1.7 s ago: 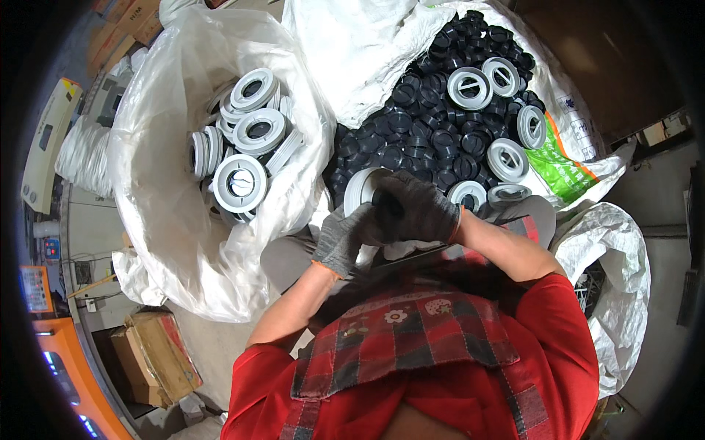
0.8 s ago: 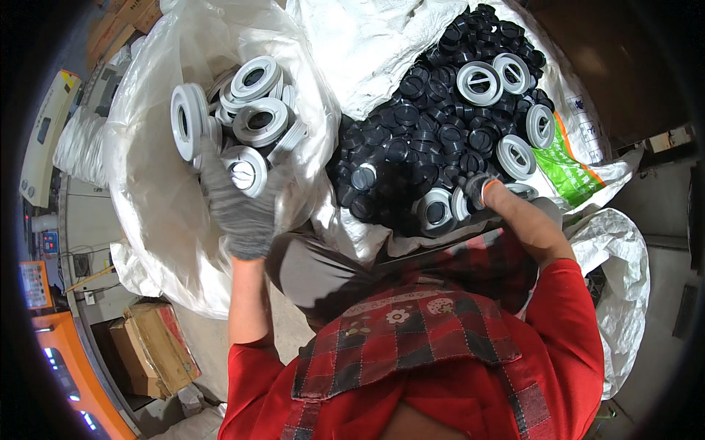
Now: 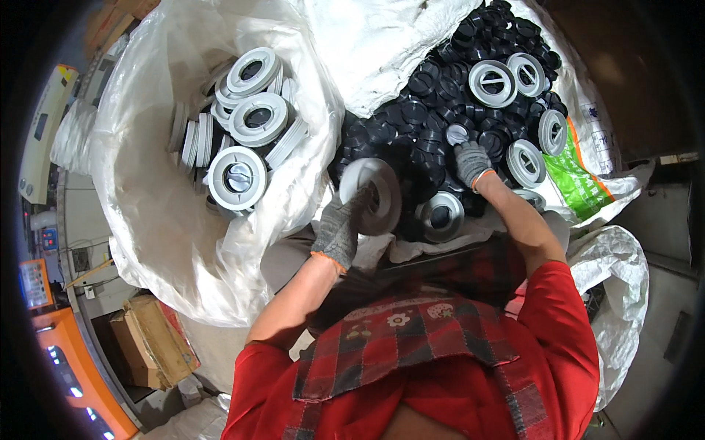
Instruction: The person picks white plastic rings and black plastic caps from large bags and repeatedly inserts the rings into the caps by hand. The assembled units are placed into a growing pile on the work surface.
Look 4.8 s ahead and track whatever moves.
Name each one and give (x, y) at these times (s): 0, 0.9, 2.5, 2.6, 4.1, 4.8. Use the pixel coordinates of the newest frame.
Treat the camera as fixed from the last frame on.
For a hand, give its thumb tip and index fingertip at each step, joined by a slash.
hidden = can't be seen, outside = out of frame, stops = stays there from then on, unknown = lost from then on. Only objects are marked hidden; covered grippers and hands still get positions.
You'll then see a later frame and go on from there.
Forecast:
white plastic ring: (370, 196) (384, 205) (164, 128) (159, 135) (259, 97) (259, 97)
black plastic cap: (457, 135) (401, 216) (168, 125) (160, 133) hidden hidden
left hand: (366, 194)/(368, 189) (385, 208)/(390, 202) (273, 164)/(263, 133) (273, 148)/(261, 120) (304, 205)/(291, 167) (437, 214)/(435, 205)
right hand: (455, 159)/(457, 145) (407, 214)/(403, 203) (356, 134)/(357, 131) (345, 119)/(350, 125) (439, 195)/(431, 162) (448, 195)/(470, 163)

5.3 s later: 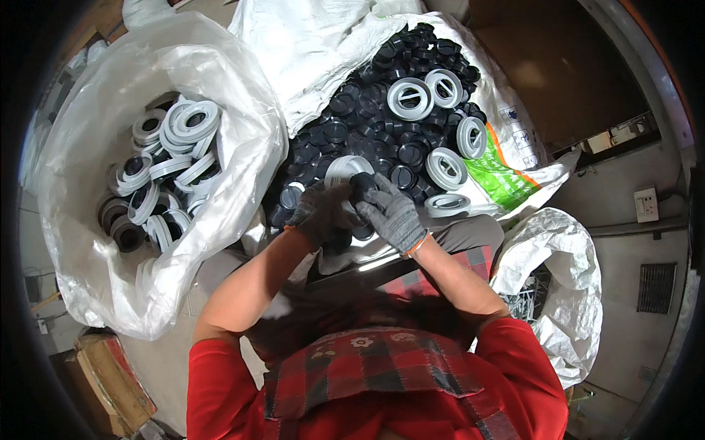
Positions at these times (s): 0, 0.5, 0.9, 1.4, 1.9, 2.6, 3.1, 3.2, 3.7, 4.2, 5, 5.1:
white plastic ring: (349, 189) (355, 190) (352, 179) (361, 161) (367, 165) (224, 162) stops
white plastic ring: (410, 99) (410, 99) (410, 99) (410, 99) (410, 99) (413, 111) (365, 176) (347, 178) (357, 189) (353, 217) stops
white plastic ring: (443, 88) (443, 88) (443, 88) (443, 88) (443, 88) (444, 94) (378, 161) (376, 166) (385, 163) (381, 169) (354, 191) (355, 191)
left hand: (353, 196)/(350, 186) (349, 184)/(354, 182) (358, 188)/(362, 174) (368, 199)/(360, 162) (363, 201)/(366, 159) (293, 180)/(281, 146) (349, 178)/(361, 189) (343, 170)/(362, 182) (351, 195)/(355, 169) (292, 156)/(291, 153) (348, 183)/(359, 177) (343, 175)/(347, 170)
right hand: (359, 211)/(369, 182) (365, 218)/(360, 173) (363, 201)/(366, 161) (367, 171)/(366, 150) (382, 154)/(359, 153) (417, 93)/(418, 88) (386, 156)/(386, 143) (356, 183)/(357, 163) (374, 172)/(372, 163) (391, 156)/(407, 145) (378, 170)/(375, 158) (381, 174)/(374, 162)

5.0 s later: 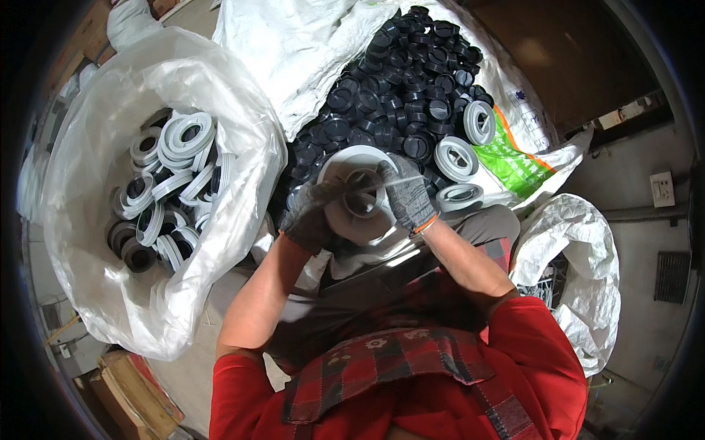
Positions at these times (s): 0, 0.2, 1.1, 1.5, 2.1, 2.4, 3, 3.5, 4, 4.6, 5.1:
white plastic ring: (360, 195) (362, 194) hidden hidden hidden (369, 181) stops
white plastic ring: (479, 122) (479, 122) (479, 122) (479, 122) (479, 122) (479, 122) (485, 127) (350, 159) (353, 170) (394, 151) (407, 161)
white plastic ring: (456, 159) (456, 159) (368, 192) (358, 190) (365, 213) (409, 254) (329, 160) hidden hidden (323, 175) (323, 175)
left hand: (353, 189)/(365, 181) (346, 180)/(351, 173) (327, 180)/(365, 171) (334, 163)/(353, 161) (334, 171)/(352, 161) (384, 272)/(393, 255) (335, 176)/(336, 171) (322, 159)/(338, 152) (335, 180)/(347, 167) (295, 154)/(298, 157) (487, 279)/(477, 214)
right hand: (384, 170)/(379, 157) (387, 173)/(380, 160) (367, 192)/(371, 170) (358, 176)/(356, 157) (386, 238)/(376, 193) (422, 239)/(417, 240) (465, 135)/(474, 128) (399, 162)/(381, 146) (365, 161)/(385, 153) (439, 131)/(444, 138) (481, 184)/(474, 183)

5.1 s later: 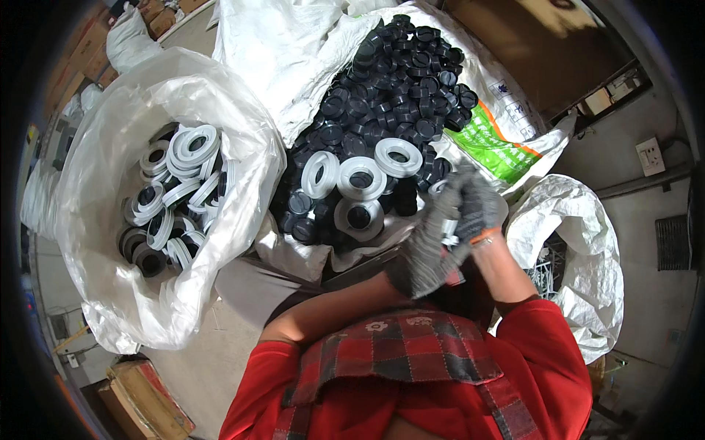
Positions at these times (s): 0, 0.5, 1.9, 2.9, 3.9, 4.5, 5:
white plastic ring: (321, 175) (320, 173) (335, 174) (342, 154) (200, 207) stops
white plastic ring: hidden hidden (327, 116) (327, 116) (310, 149) (331, 164) (372, 173)
black plastic cap: hidden hidden (353, 178) hidden (200, 207) stops
left hand: (474, 251)/(458, 192) (340, 180)/(337, 175) (332, 176)/(338, 173) (347, 197)/(335, 160) (331, 179)/(333, 166) (337, 188)/(330, 175) (338, 175)/(347, 180)
right hand: (465, 168)/(459, 168) (579, 252)/(590, 243) (347, 191)/(342, 149) (356, 136)/(333, 140) (329, 181)/(332, 164) (345, 147)/(348, 144) (368, 151)/(358, 141)

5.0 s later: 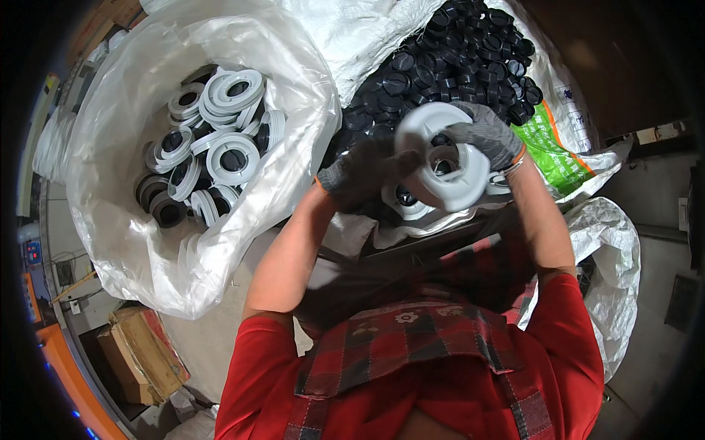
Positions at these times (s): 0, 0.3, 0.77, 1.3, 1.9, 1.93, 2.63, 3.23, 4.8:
white plastic ring: (499, 183) (499, 183) (499, 183) (491, 171) (472, 130) stops
white plastic ring: (442, 155) (444, 226) (447, 195) (380, 148) (388, 152) (388, 152) (378, 129) (397, 144) (398, 129)
black plastic cap: hidden hidden hidden hidden hidden hidden hidden (461, 123) (415, 148)
left hand: (409, 152)/(413, 157) (412, 230)/(430, 217) (341, 101)/(354, 98) (368, 128)/(362, 116) (464, 200)/(463, 169) (456, 196)/(452, 165) (404, 142)/(394, 135) (401, 138)/(408, 131) (414, 174)/(415, 138)
right hand: (445, 131)/(431, 116) (445, 228)/(420, 202) (445, 207)/(433, 180) (486, 183)/(482, 169) (528, 198)/(524, 195) (556, 210)/(552, 206) (498, 147)/(500, 136) (473, 112)/(472, 109) (412, 147)/(408, 130)

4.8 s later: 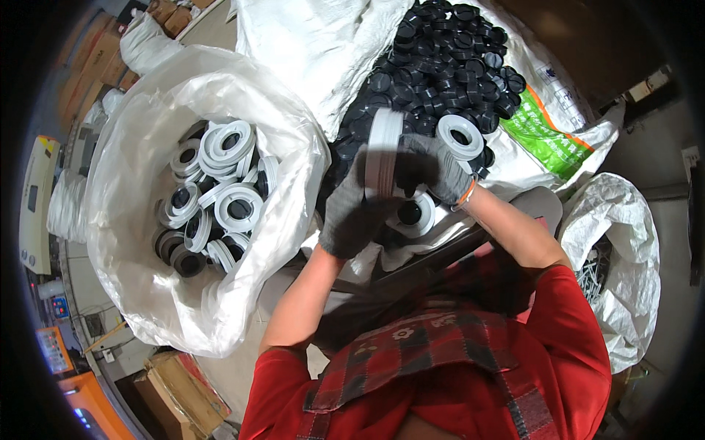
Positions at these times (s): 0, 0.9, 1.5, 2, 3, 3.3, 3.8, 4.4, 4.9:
white plastic ring: (446, 177) (446, 177) (446, 177) (446, 177) (446, 177) (443, 173) (439, 167) (395, 163) (355, 159)
white plastic ring: (459, 136) (459, 136) (383, 186) (364, 167) (403, 150) (405, 147) (207, 168) (226, 164) (226, 164)
white plastic ring: (383, 154) (336, 139) (220, 160) stops
black plastic cap: (407, 167) (288, 160) (219, 161) stops
black plastic cap: hidden hidden hidden (439, 129) (425, 150) (375, 150) (298, 156) (222, 167) (222, 167)
left hand: (400, 199)/(394, 164) (346, 174)/(316, 141) (393, 203)/(391, 175) (369, 164)/(367, 153) (402, 198)/(401, 172) (403, 201)/(397, 160) (364, 163)/(355, 147) (384, 160)/(380, 149) (381, 150)/(368, 135)
right hand: (393, 174)/(388, 157) (397, 156)/(403, 133) (424, 143)/(418, 129) (446, 121)/(443, 109) (406, 172)/(401, 145) (406, 166)/(394, 143) (428, 190)/(428, 163) (431, 136)/(433, 117) (466, 145)/(463, 133)

